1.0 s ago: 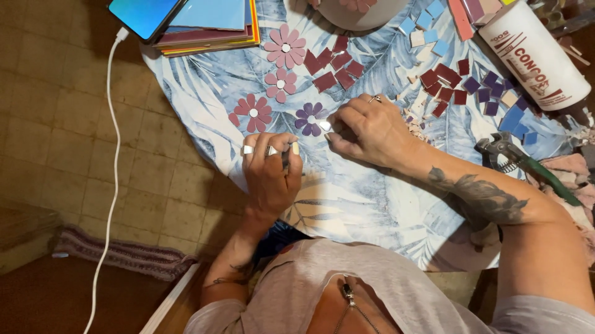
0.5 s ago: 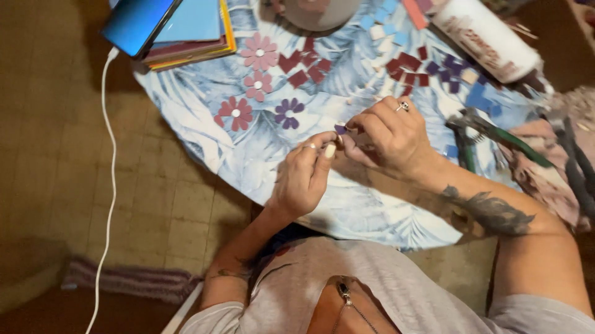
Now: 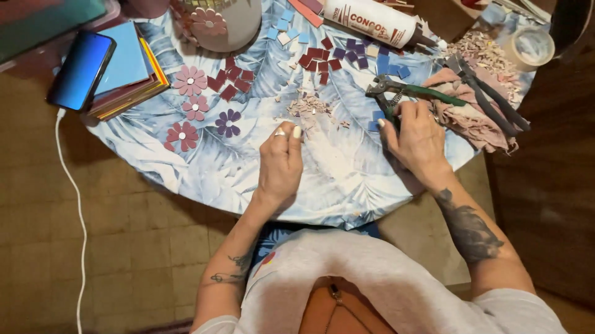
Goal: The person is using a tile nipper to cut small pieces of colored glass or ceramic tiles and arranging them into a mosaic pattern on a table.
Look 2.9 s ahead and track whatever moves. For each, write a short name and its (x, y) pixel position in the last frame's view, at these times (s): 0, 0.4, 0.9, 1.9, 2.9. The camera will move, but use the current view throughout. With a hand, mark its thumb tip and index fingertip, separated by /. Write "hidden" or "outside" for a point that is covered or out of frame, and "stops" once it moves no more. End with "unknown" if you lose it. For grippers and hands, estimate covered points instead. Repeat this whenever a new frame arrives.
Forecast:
green-handled tile nipper: (398, 96) (426, 106) (398, 133) (367, 131) (363, 132)
left hand: (291, 130)/(301, 141) (319, 135)/(317, 148) (323, 130)/(327, 145) (330, 135)/(330, 147) (324, 139)/(318, 149)
right hand: (383, 122)/(400, 113) (434, 111)/(440, 115) (407, 154)/(414, 145) (395, 136)/(387, 119) (384, 137)/(380, 123)

